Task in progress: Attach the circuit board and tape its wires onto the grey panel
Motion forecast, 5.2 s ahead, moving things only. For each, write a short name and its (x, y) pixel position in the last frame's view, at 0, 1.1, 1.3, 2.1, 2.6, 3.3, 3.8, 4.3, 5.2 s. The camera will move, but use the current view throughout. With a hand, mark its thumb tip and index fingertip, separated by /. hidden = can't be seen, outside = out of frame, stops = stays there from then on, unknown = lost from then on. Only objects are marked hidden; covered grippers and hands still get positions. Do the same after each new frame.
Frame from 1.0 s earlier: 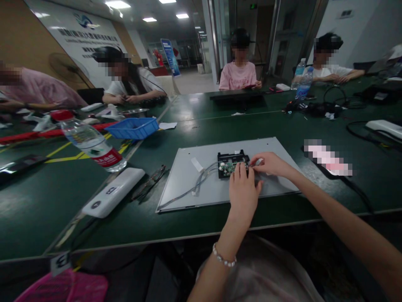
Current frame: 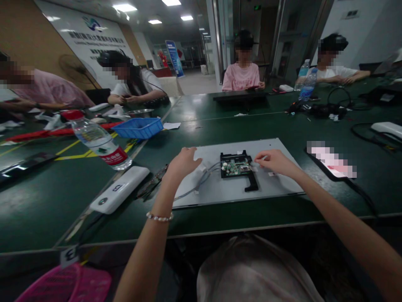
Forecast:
long white tape strip: (202, 167) (208, 173) (208, 176) (208, 178) (209, 180) (208, 178) (209, 179) (206, 175) (201, 168)
left hand: (201, 160)/(198, 151) (199, 164)/(199, 166) (201, 169)/(201, 169) (208, 179)/(207, 175) (206, 175)/(205, 174) (201, 172)/(202, 173) (201, 171)/(201, 172) (203, 164)/(203, 164) (195, 163)/(200, 160)
right hand: (257, 162)/(255, 163) (258, 162)/(255, 164) (258, 159)/(254, 160) (207, 209)/(207, 190) (213, 205)/(208, 193) (215, 203)/(210, 196) (217, 201)/(210, 198) (254, 167)/(246, 164) (258, 169)/(254, 167)

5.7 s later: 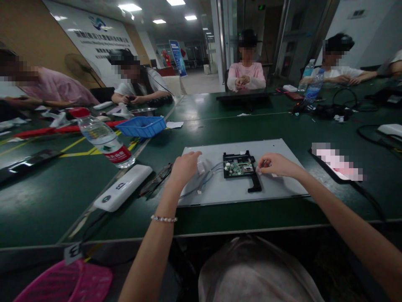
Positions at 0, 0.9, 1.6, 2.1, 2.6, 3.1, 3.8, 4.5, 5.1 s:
small white tape piece: (258, 171) hidden (267, 162) (267, 162) (266, 161) (266, 162) (276, 158) (274, 160) hidden
small white tape piece: (242, 154) (245, 152) (266, 143) (267, 154) hidden hidden (267, 153) (268, 152) hidden
left hand: (196, 161)/(201, 155) (195, 160)/(199, 160) (195, 160)/(199, 160) (199, 158)/(200, 155) (214, 158)/(216, 150) (210, 160)/(212, 153) (235, 162)/(234, 147) (235, 165)/(234, 151) (235, 166)/(234, 155)
right hand: (260, 170)/(260, 171) (244, 154)/(243, 154) (265, 144)/(263, 146) (274, 154)/(267, 152) (270, 164)/(263, 160) (270, 161)/(264, 161) (278, 155)/(275, 156) (268, 151)/(267, 152) (241, 151)/(239, 152)

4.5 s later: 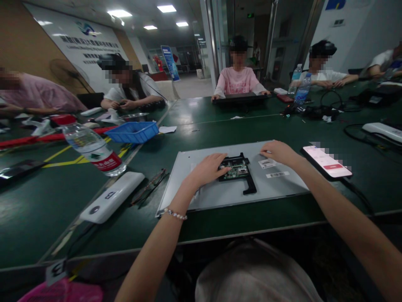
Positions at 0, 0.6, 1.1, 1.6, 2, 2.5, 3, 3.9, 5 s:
small white tape piece: (268, 162) hidden hidden hidden (266, 159) (268, 160) (251, 169) stops
small white tape piece: (261, 154) hidden hidden (234, 155) stops
left hand: (229, 168)/(228, 155) (229, 169)/(228, 158) (229, 168)/(229, 158) (230, 168)/(229, 158) (228, 168)/(229, 156) (228, 166)/(229, 155) (237, 169)/(242, 158) (247, 181)/(250, 171) (210, 150)/(207, 145)
right hand: (262, 153)/(260, 154) (235, 154)/(233, 155) (238, 156)/(238, 157) (240, 155)/(237, 154) (270, 158)/(265, 155) (271, 158)/(268, 158) (255, 168)/(252, 168) (253, 171)/(251, 172) (255, 163)/(253, 166)

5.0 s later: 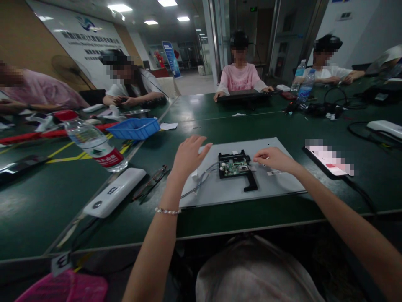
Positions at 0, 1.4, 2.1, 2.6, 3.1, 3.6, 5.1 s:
long white tape strip: (195, 173) (204, 176) (207, 181) stops
small white tape piece: (254, 165) (253, 165) (253, 164) (253, 164) (253, 164) (251, 167) (267, 172)
left hand: (211, 147)/(208, 142) (201, 165)/(200, 167) (209, 183)/(204, 180) (208, 183)/(201, 178) stops
right hand: (256, 160)/(254, 163) (256, 161)/(254, 165) (257, 160)/(255, 164) (257, 160)/(255, 163) (257, 160)/(255, 164) (255, 169)/(251, 166) (234, 155)/(233, 154)

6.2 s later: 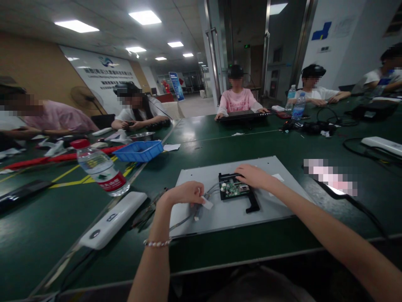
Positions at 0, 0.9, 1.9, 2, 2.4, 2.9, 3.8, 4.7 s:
long white tape strip: (207, 203) (188, 187) stops
left hand: (205, 202)/(200, 198) (220, 177)/(219, 167) (227, 185)/(227, 178) (227, 184)/(227, 177) (227, 184)/(227, 177) (228, 204)/(227, 176) unknown
right hand: (237, 177)/(235, 175) (237, 177)/(233, 175) (240, 179)/(234, 173) (241, 182)/(235, 173) (246, 205)/(236, 178) (245, 206)/(236, 181) (251, 179)/(246, 169) (254, 177)/(247, 175)

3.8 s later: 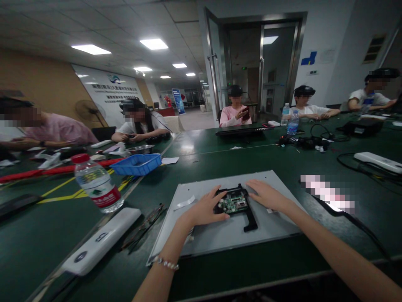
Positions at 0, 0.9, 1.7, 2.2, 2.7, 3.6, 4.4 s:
small white tape piece: (270, 209) (270, 209) (270, 209) (270, 209) (270, 209) (270, 209) (266, 202)
small white tape piece: (253, 182) (253, 182) (255, 184) (255, 183) (235, 187) stops
right hand: (250, 195)/(245, 184) (253, 193)/(247, 190) (256, 187)/(253, 183) (257, 182)/(256, 184) (237, 188)/(234, 189) (270, 193)/(265, 187) (267, 194)/(264, 191)

